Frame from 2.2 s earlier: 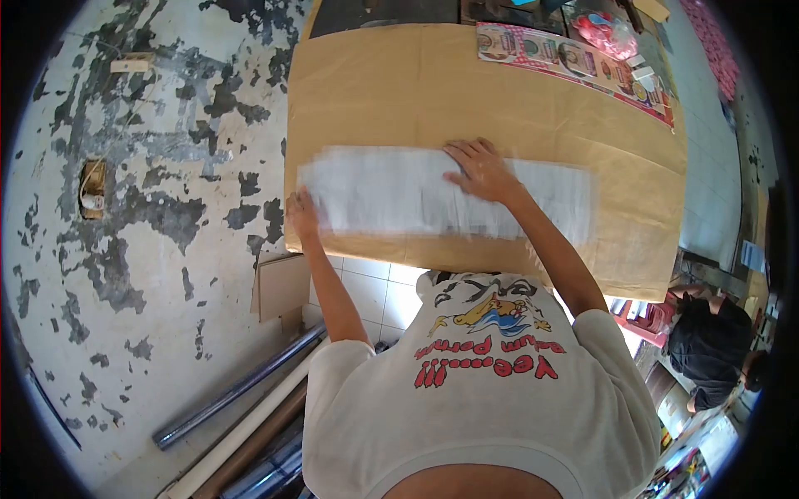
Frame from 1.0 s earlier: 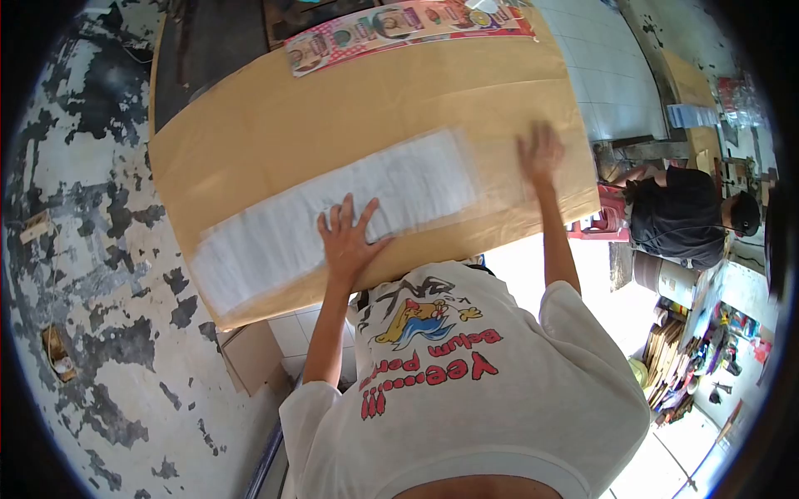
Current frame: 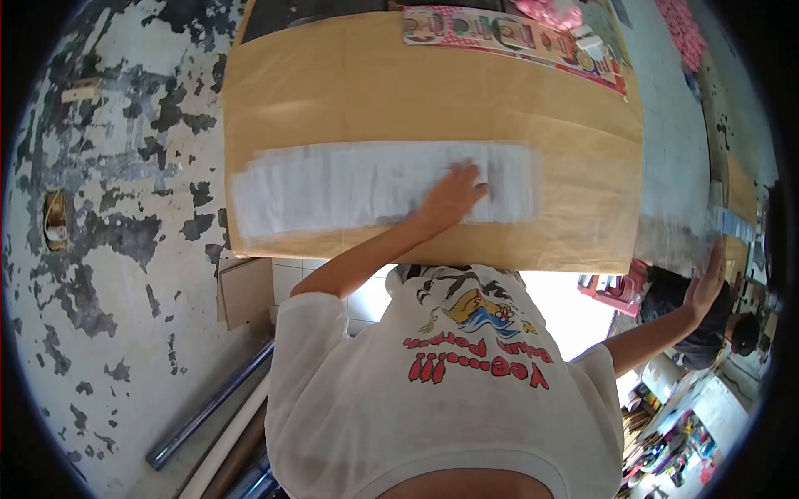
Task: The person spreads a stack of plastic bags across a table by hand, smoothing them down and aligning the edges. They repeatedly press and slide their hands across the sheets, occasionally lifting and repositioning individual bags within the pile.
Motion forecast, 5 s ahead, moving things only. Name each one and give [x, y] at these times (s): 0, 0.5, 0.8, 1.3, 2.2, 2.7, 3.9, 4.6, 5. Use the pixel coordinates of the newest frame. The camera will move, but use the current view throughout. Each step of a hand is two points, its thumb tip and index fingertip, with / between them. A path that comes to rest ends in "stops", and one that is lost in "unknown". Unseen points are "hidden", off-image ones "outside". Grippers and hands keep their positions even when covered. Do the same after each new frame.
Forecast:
long folded stack of clear plastic bags: [385, 183] [331, 190] [334, 190] [355, 183] [384, 183] [389, 183] [374, 190] [373, 181] [378, 182]
left hand: [472, 199]/[480, 180] [489, 207]/[498, 186] [481, 204]/[486, 177] [438, 242]/[440, 211] [286, 181]/[269, 170] [270, 181]/[236, 189] [281, 185]/[271, 175] [284, 195]/[273, 199] [235, 180]/[233, 179]
right hand: [719, 251]/[718, 238] [331, 154]/[338, 150] [234, 209]/[250, 204] [271, 219]/[265, 208] [493, 179]/[496, 159] [628, 233]/[631, 239] [342, 181]/[338, 142] [369, 185]/[374, 151] [441, 163]/[468, 134]

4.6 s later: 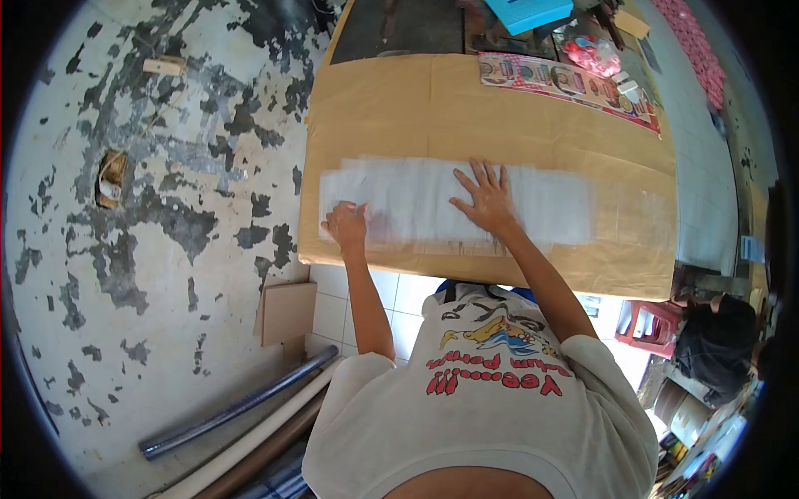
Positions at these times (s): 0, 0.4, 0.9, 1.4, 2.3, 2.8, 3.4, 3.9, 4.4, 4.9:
long folded stack of clear plastic bags: [454, 200] [458, 201] [479, 203] [478, 200] [448, 200] [453, 202] [459, 204] [463, 203] [462, 199] [458, 196]
left hand: [365, 205]/[353, 208] [315, 185]/[312, 186] [313, 188]/[309, 188] [314, 190]/[311, 193] [313, 191]/[313, 193] [315, 200]/[326, 203] [317, 204]/[320, 213] [458, 243]/[444, 198] [524, 244]/[511, 195] [366, 191]/[347, 175]
right hand: [454, 200]/[459, 171] [516, 186]/[539, 162] [664, 238]/[679, 249] [706, 241]/[702, 241] [391, 163]/[378, 142] [331, 237]/[320, 219] [512, 191]/[507, 147] [518, 211]/[518, 165] [513, 189]/[513, 168] [512, 190]/[510, 166]

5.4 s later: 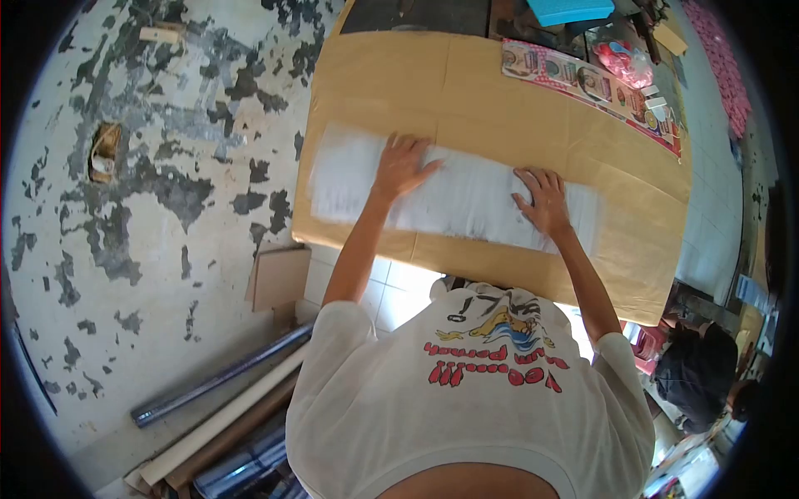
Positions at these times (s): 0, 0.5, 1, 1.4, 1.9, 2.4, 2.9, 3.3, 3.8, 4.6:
long folded stack of clear plastic bags: [456, 195] [460, 196] [476, 199] [501, 202] [547, 217] [534, 214] [418, 193] [437, 192] [451, 192] [470, 195]
left hand: [441, 166]/[428, 140] [397, 238]/[400, 174] [527, 220]/[531, 197] [533, 216]/[540, 199] [555, 225]/[573, 217] [562, 243]/[577, 222] [554, 245]/[565, 221] [554, 235]/[563, 207] [469, 266]/[476, 263] [316, 161]/[312, 166]
right hand: [518, 196]/[520, 171] [519, 198]/[521, 173] [540, 197]/[545, 174] [670, 269]/[668, 271] [677, 272]/[674, 272] [616, 165]/[616, 169] [416, 126]/[421, 131] [444, 207]/[444, 180] [469, 218]/[472, 183] [622, 232]/[643, 226]

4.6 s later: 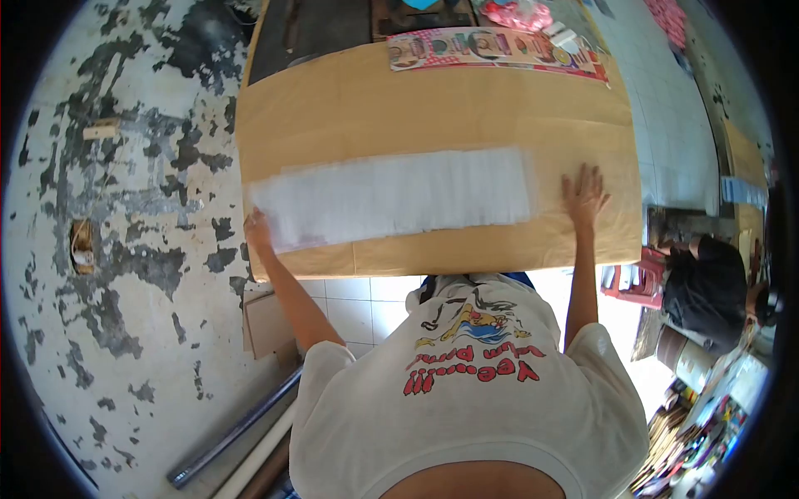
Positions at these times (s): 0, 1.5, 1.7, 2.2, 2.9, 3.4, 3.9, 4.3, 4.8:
long folded stack of clear plastic bags: [392, 195] [398, 192] [387, 197] [344, 207] [368, 200] [380, 201] [389, 198] [389, 196] [382, 196]
left hand: [256, 207]/[256, 212] [504, 206]/[501, 175] [502, 226]/[496, 182] [497, 223]/[473, 178] [437, 250]/[412, 213] [270, 231]/[270, 236] [417, 224]/[368, 201] [469, 237]/[455, 193] [433, 213]/[402, 189]
right hand: [564, 178]/[586, 164] [702, 187]/[693, 192] [728, 194]/[724, 182] [400, 115]/[397, 85] [462, 173]/[466, 151] [463, 172]/[467, 151] [465, 172]/[470, 151] [453, 170]/[461, 147] [431, 182]/[440, 150]

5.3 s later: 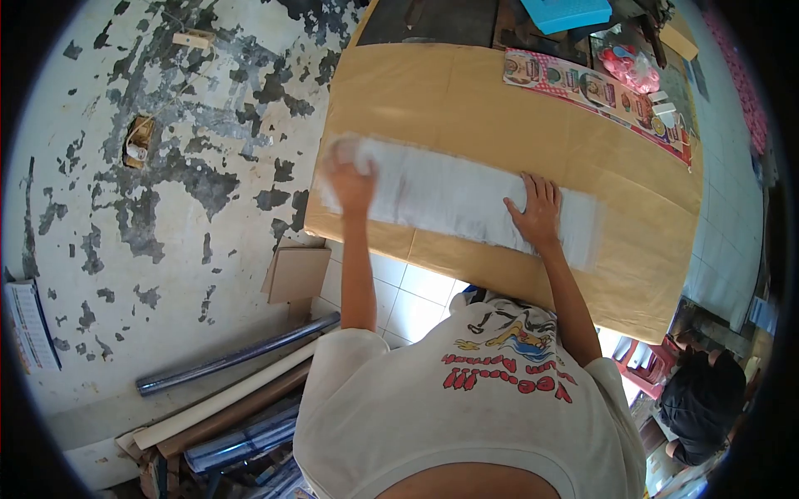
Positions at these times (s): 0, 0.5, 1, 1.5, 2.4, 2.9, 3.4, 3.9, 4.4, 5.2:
long folded stack of clear plastic bags: [459, 197] [473, 200] [485, 206] [478, 199] [429, 192] [450, 195] [482, 204] [481, 201] [459, 199] [403, 190]
left hand: [370, 159]/[353, 140] [533, 235]/[532, 209] [530, 229]/[536, 209] [534, 233]/[537, 209] [354, 176]/[357, 177] [364, 176]/[337, 161] [380, 170]/[362, 154] [363, 155]/[338, 152] [356, 162]/[331, 151] [337, 167]/[331, 161]
right hand: [511, 200]/[528, 173] [520, 206]/[528, 177] [665, 288]/[674, 284] [707, 286]/[704, 286] [485, 210]/[494, 185] [487, 209]/[496, 184] [659, 260]/[680, 260] [688, 284]/[687, 282] [690, 291]/[688, 289] [695, 198]/[696, 183]

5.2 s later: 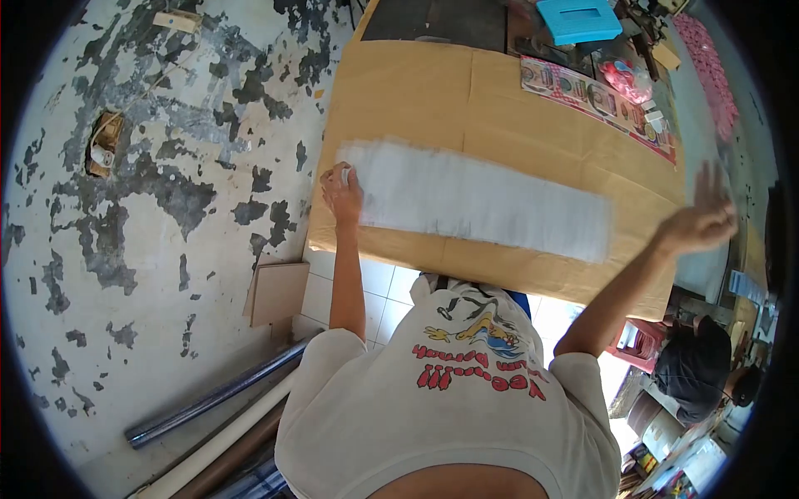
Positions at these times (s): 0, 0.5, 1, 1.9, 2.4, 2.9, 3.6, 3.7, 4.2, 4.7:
long folded stack of clear plastic bags: [474, 197] [479, 200] [485, 201] [489, 203] [492, 201] [491, 201] [499, 204] [498, 204] [490, 205] [492, 198]
left hand: [353, 171]/[344, 164] [338, 173]/[346, 169] [344, 172]/[345, 179] [352, 170]/[351, 177] [350, 163]/[343, 174] [344, 162]/[325, 166] [572, 260]/[581, 232] [576, 253]/[582, 229] [584, 264]/[600, 239] [588, 260]/[591, 221]
right hand: [725, 208]/[722, 196] [359, 217]/[354, 206] [524, 195]/[531, 180] [566, 180]/[572, 183] [550, 195]/[566, 169] [542, 200]/[552, 180] [644, 227]/[663, 224] [664, 251]/[680, 258] [670, 268]/[669, 265] [682, 188]/[678, 182]

